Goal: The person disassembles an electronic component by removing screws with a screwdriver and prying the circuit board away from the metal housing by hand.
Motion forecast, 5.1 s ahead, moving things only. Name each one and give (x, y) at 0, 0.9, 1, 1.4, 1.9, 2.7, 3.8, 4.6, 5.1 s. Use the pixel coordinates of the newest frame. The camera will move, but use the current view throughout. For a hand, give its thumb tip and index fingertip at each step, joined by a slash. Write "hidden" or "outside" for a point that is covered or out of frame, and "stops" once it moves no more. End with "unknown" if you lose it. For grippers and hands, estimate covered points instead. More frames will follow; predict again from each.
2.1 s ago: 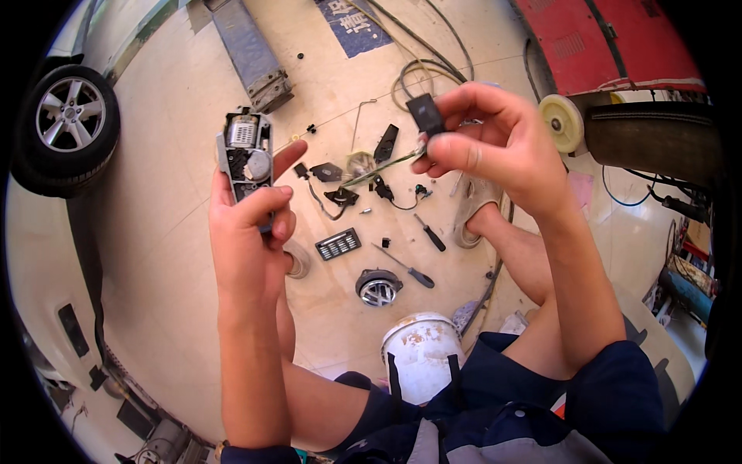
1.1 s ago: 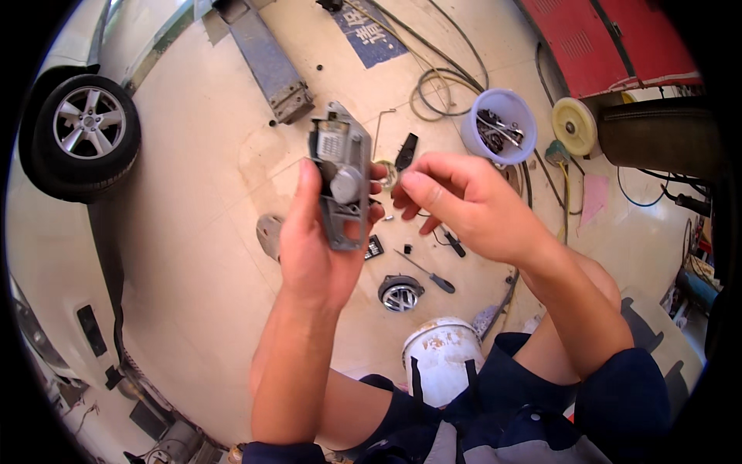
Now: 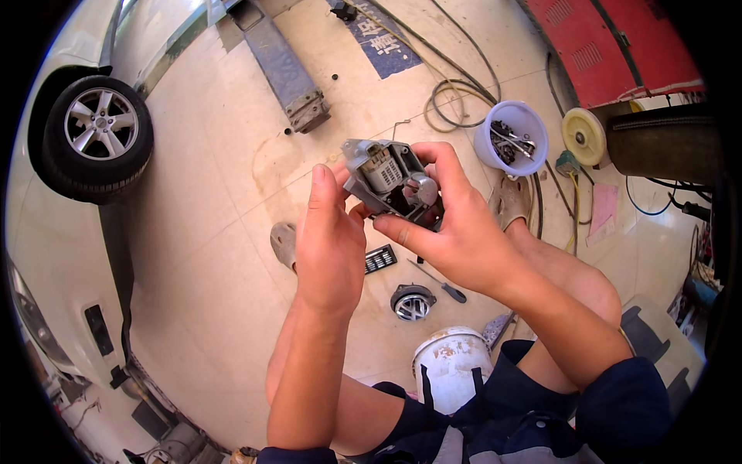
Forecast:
gray metal motor housing: (394, 183) (421, 159) (414, 168) (407, 192) (409, 190) (395, 162) (397, 170) (357, 197) (367, 198)
left hand: (310, 171)/(372, 153) (300, 171)/(321, 163) (310, 170)/(322, 169) (291, 167)/(317, 192) (307, 160)/(332, 175) (337, 171)/(341, 147) (363, 182)/(350, 144) (285, 159)/(362, 146) (344, 171)/(362, 167)
right hand: (384, 221)/(407, 167) (461, 135)/(403, 162) (454, 141)/(396, 172) (446, 161)/(381, 193) (451, 155)/(382, 196) (403, 201)/(422, 129) (398, 217)/(412, 169) (369, 236)/(362, 213) (395, 278)/(403, 260)

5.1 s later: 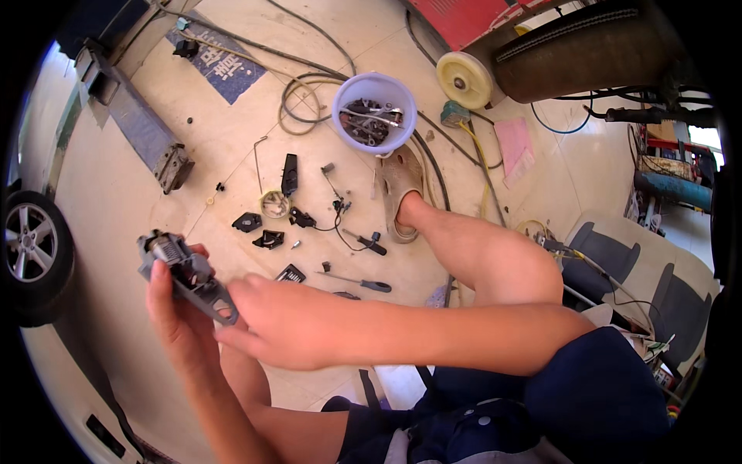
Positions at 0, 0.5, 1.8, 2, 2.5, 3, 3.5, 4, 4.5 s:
gray metal motor housing: (185, 274) (237, 312) (235, 275) (234, 270) (229, 271) (189, 332) (188, 345) (253, 306) (251, 296)
left hand: (150, 265)/(176, 243) (218, 291)/(227, 292) (236, 275)/(232, 265) (234, 271)/(230, 260) (229, 269)/(223, 261) (189, 336)/(163, 311) (183, 342)/(177, 337) (243, 297)/(252, 300) (238, 290)/(249, 294)
right hand: (238, 337)/(248, 312) (428, 194)/(434, 195) (389, 185)/(385, 194) (391, 180)/(386, 189) (394, 176)/(388, 184) (396, 175)/(390, 180) (393, 178)/(389, 181) (417, 211)/(437, 179) (395, 192)/(429, 174)

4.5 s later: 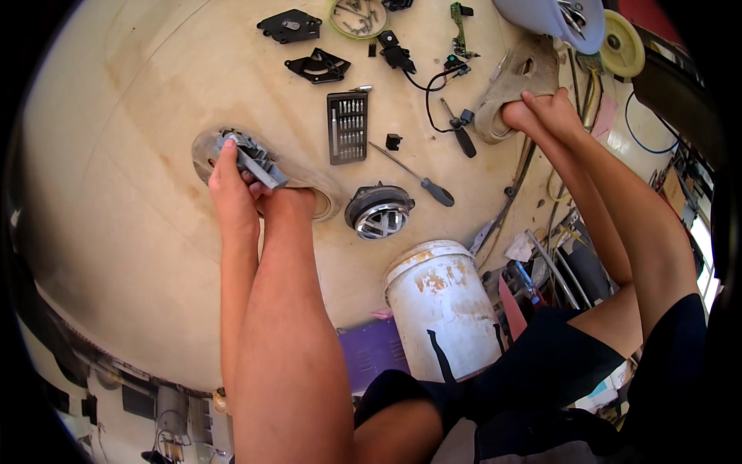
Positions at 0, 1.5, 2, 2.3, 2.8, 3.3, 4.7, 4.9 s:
gray metal motor housing: (250, 159) (265, 156) (266, 150) (268, 143) (270, 138) (261, 100) (274, 99) (274, 99)
left hand: (230, 143)/(247, 154) (244, 131)/(265, 151) (240, 129)/(262, 146) (245, 127)/(264, 143) (253, 123)/(264, 136) (270, 90)/(252, 93) (258, 164)/(222, 152) (265, 173)/(232, 163)

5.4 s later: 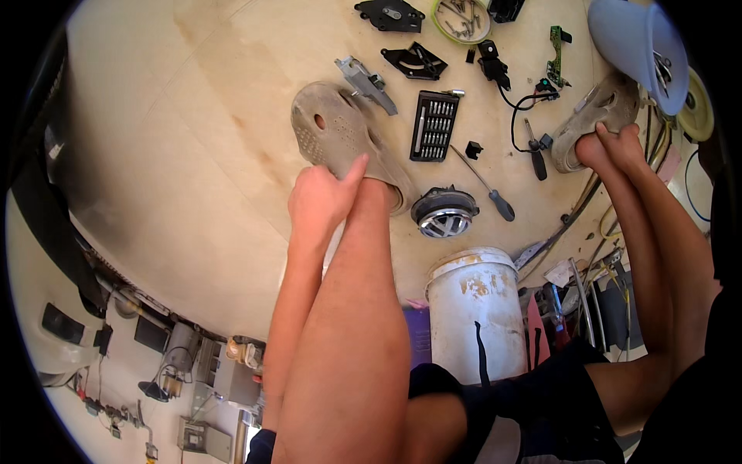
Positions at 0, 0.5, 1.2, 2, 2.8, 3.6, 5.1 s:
left hand: (363, 161)/(329, 182) (358, 156)/(331, 185) (350, 83)/(332, 93) (339, 91)/(329, 73) (361, 119)/(338, 91) (366, 125)/(330, 69) (368, 118)/(329, 66)

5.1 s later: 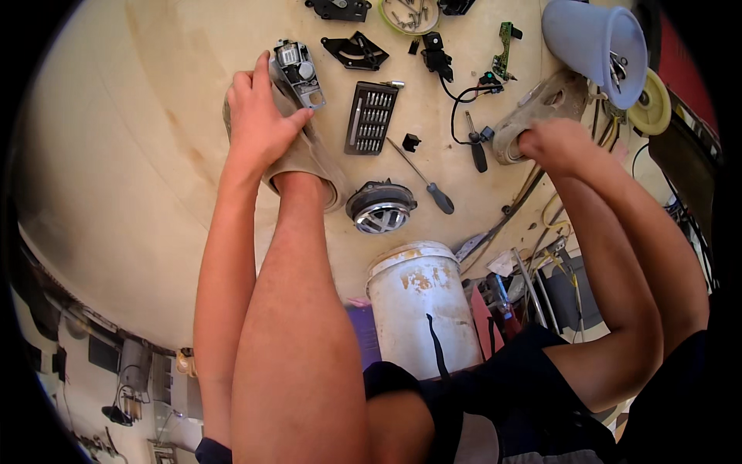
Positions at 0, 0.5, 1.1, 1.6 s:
left hand: (304, 111)/(267, 56) (288, 105)/(268, 72) (280, 97)/(270, 77) (276, 101)/(265, 82)

